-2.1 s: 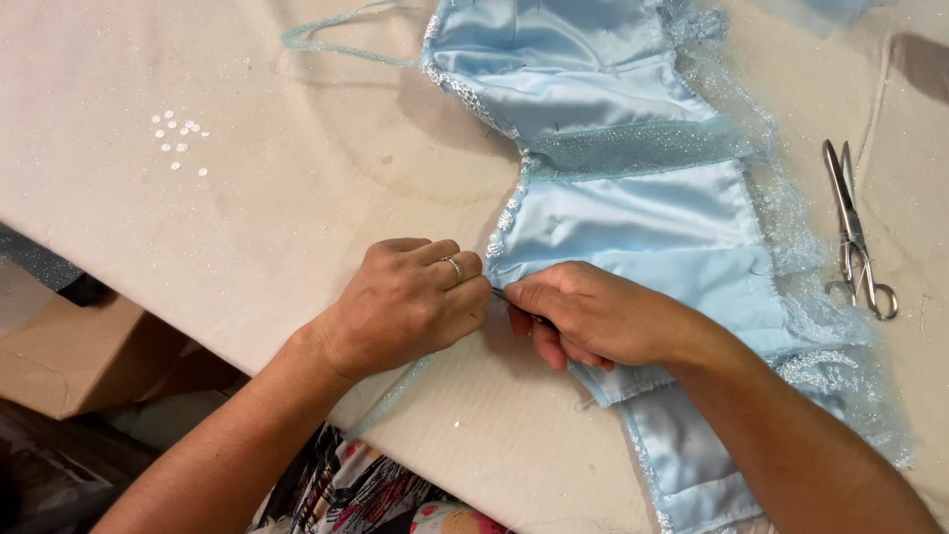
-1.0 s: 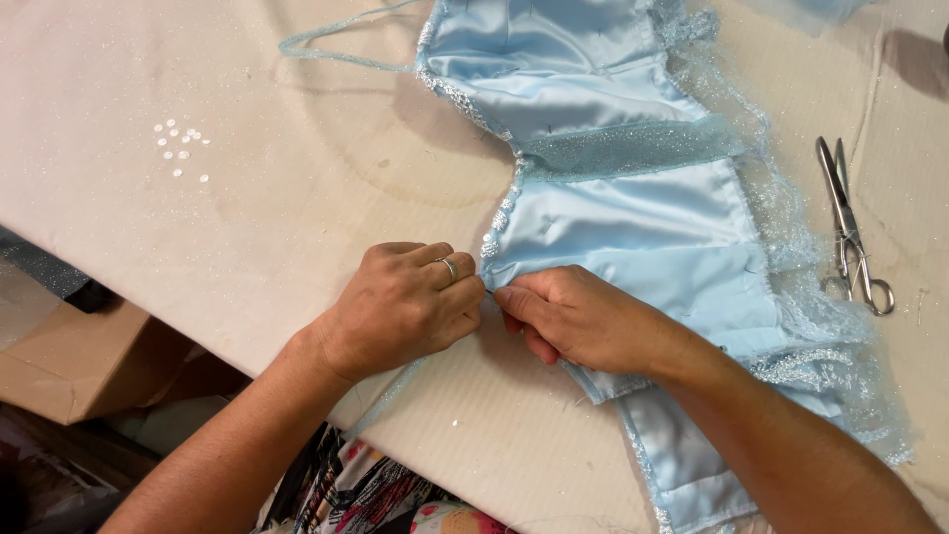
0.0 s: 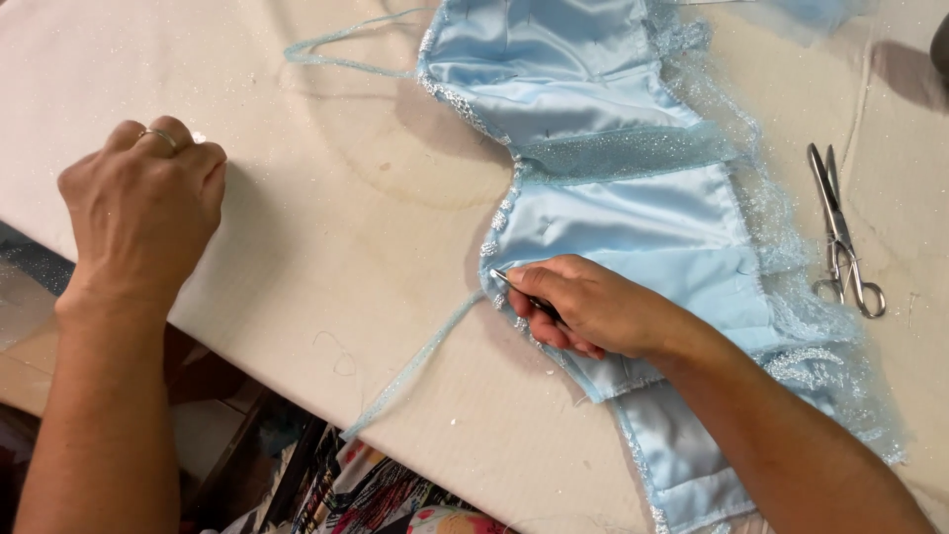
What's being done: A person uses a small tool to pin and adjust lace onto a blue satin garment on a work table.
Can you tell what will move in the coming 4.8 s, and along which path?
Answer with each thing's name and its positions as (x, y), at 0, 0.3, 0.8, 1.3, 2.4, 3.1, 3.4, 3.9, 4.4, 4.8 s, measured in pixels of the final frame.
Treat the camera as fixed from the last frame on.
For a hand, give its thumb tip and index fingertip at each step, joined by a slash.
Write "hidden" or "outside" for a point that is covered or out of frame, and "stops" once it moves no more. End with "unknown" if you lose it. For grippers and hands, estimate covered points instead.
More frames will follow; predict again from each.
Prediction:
small dark thread snips: (534, 300) (543, 298) (541, 294) (540, 299) (522, 308) (500, 299) (498, 299) (497, 299) (504, 298) (511, 298)
left hand: (210, 149)/(214, 166) (221, 155)/(213, 155) (484, 275)/(477, 281) (476, 268)/(464, 277) (477, 283)/(463, 286) (473, 280)/(463, 289) stops
right hand: (514, 271)/(532, 319) (514, 265)/(530, 315) (516, 263)/(534, 318) (516, 273)/(523, 319) (509, 288)/(511, 337) (506, 284)/(512, 337) (502, 279)/(517, 332) (499, 278)/(523, 334) (500, 280)/(515, 336) (495, 281)/(513, 333)

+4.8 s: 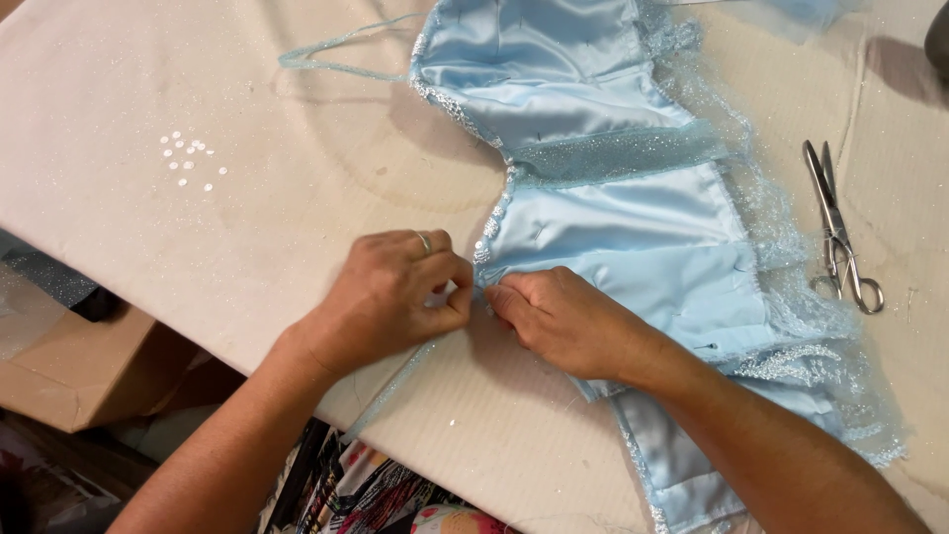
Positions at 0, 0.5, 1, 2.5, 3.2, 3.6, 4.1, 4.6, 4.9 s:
small dark thread snips: (504, 299) (511, 298) (536, 295) (551, 284) (552, 304) (516, 306) (519, 312) (504, 292) (497, 290)
left hand: (462, 281)/(458, 289) (163, 155)/(167, 154) (137, 142)/(165, 147) (148, 105)/(125, 121) (479, 269)/(481, 269) (476, 276)/(475, 273) (471, 279)/(468, 280) (469, 274)/(477, 280) (469, 273)/(480, 278)
right hand: (488, 282)/(507, 333) (498, 277)/(520, 329) (512, 262)/(532, 313) (524, 252)/(537, 299) (524, 282)/(547, 324) (518, 302)/(550, 343) (520, 306)/(551, 344) (507, 287)/(533, 336) (505, 283)/(522, 330)

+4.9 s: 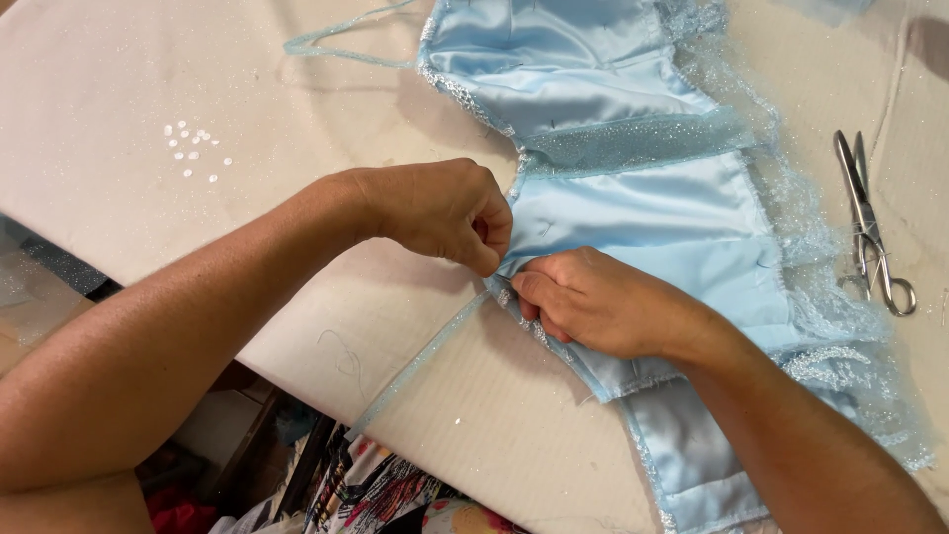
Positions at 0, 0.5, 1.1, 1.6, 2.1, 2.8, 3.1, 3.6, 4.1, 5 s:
small dark thread snips: (509, 283) hidden hidden (514, 278) (516, 276) (514, 281) (515, 281) (553, 302) stops
left hand: (480, 265)/(491, 270) (481, 266)/(492, 271) (486, 267)/(492, 270) (225, 111)/(230, 116) (144, 108)/(184, 124) (129, 119)/(145, 126) (141, 116)/(129, 133) (135, 72)/(143, 91) (476, 291)/(485, 263) (472, 275)/(450, 293)
right hand: (516, 276)/(534, 325) (508, 275)/(528, 323) (506, 276)/(526, 319) (527, 278)/(540, 321) (521, 271)/(542, 319) (521, 278)/(540, 322) (520, 278)/(542, 323) (524, 277)/(541, 318) (534, 281)/(549, 331) (534, 291)/(554, 333)

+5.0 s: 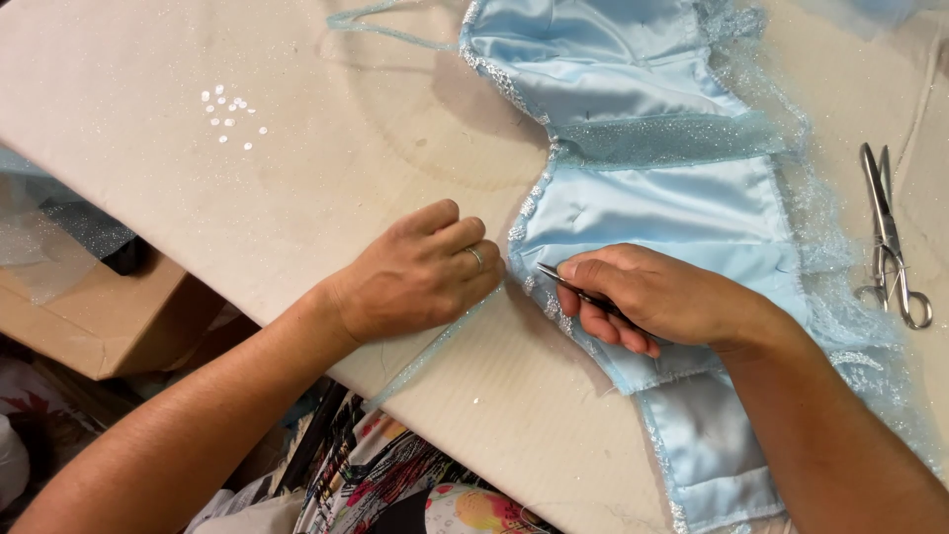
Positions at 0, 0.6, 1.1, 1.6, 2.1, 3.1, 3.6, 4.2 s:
small dark thread snips: (587, 295) (588, 296) (595, 293) (599, 290) (611, 285) (588, 332) (580, 330) (614, 300)
blue satin bodice with lace trim: (672, 215) (672, 215) (672, 215) (672, 215) (672, 215) (685, 238) (682, 237) (672, 236)
left hand: (503, 258)/(479, 275) (501, 239)/(479, 252) (533, 303)/(496, 315) (532, 314)/(503, 324) (537, 343)/(524, 318) (529, 283)/(532, 267) (522, 271)/(525, 251) (520, 245)/(519, 244)
right hand: (565, 277)/(581, 321) (565, 277)/(578, 322) (570, 270)/(584, 317) (572, 265)/(585, 314) (585, 258)/(596, 309) (573, 365)/(567, 353) (566, 350)/(570, 350) (563, 314)/(577, 335)

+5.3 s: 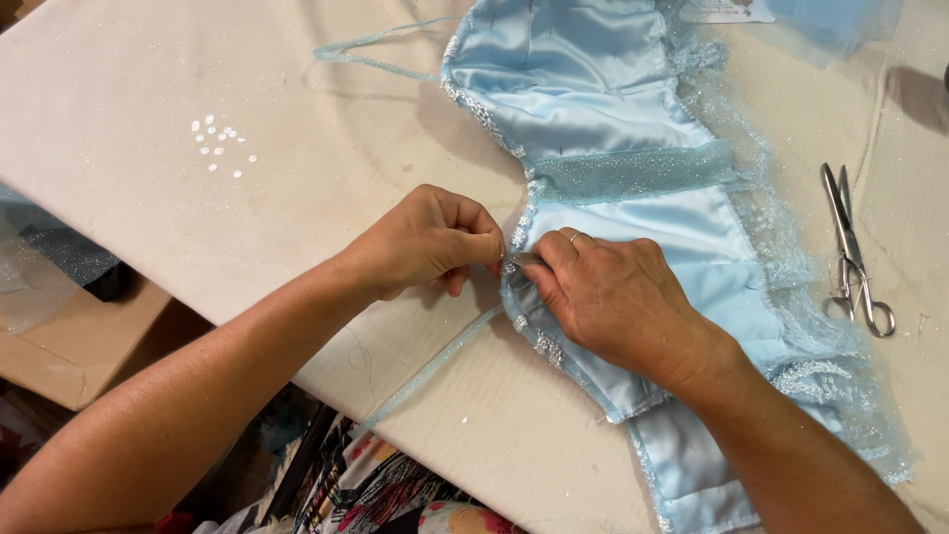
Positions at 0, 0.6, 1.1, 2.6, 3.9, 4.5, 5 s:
small dark thread snips: (531, 261) (529, 261) (528, 262) (529, 260) (581, 235) (602, 229) (599, 257)
left hand: (497, 257)/(491, 266) (506, 255)/(496, 260) (504, 254)/(494, 261) (500, 255)/(496, 261) (224, 134)/(220, 145) (222, 110)/(201, 146) (504, 193)/(477, 232)
right hand: (532, 269)/(553, 266) (531, 268)/(554, 268) (531, 268)/(548, 265) (528, 268)/(546, 269) (566, 245)/(580, 253) (587, 235)/(599, 250) (559, 299)/(591, 281)

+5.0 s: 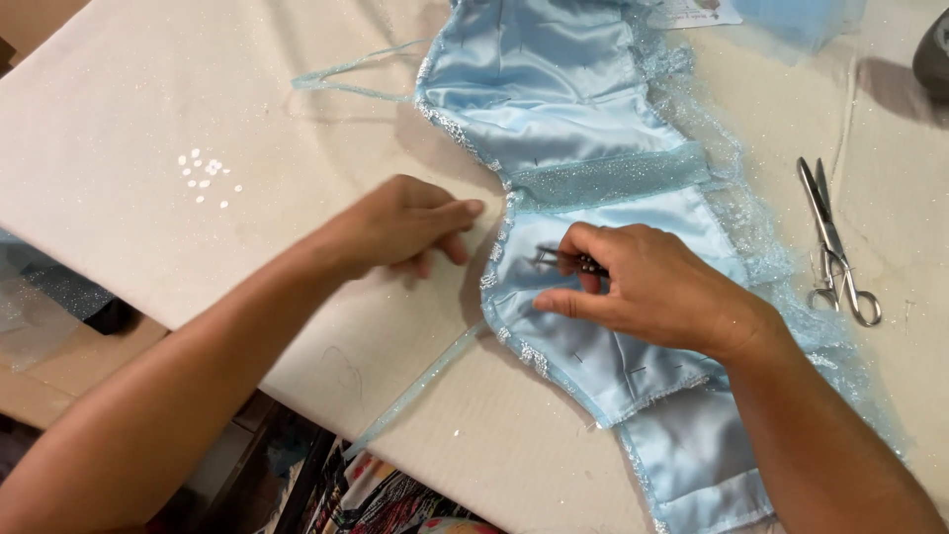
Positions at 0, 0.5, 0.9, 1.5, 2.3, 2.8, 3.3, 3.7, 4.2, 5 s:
small dark thread snips: (575, 263) (561, 300) (564, 302) (614, 189) (559, 200) (559, 196) (543, 224) (567, 200) (580, 173) (627, 159)
blue satin bodice with lace trim: (627, 257) (632, 246) (632, 245) (634, 255) (621, 242) (612, 239) (612, 238) (615, 239) (617, 245) (608, 256)
left hand: (480, 205)/(455, 245) (513, 242)/(530, 202) (506, 251)/(533, 201) (530, 225)/(519, 210) (514, 217)/(517, 221) (519, 216)/(521, 224) (515, 209)/(516, 223) (519, 202)/(511, 193) (521, 235)/(509, 212) (489, 219)/(488, 221)
right hand: (538, 306)/(570, 286) (537, 355)/(565, 325) (540, 350)/(567, 328) (576, 206)/(582, 211) (534, 214)/(537, 227) (536, 214)/(539, 224) (520, 235)/(546, 212) (541, 214)/(545, 215) (552, 202)/(558, 210) (603, 185)/(600, 205)

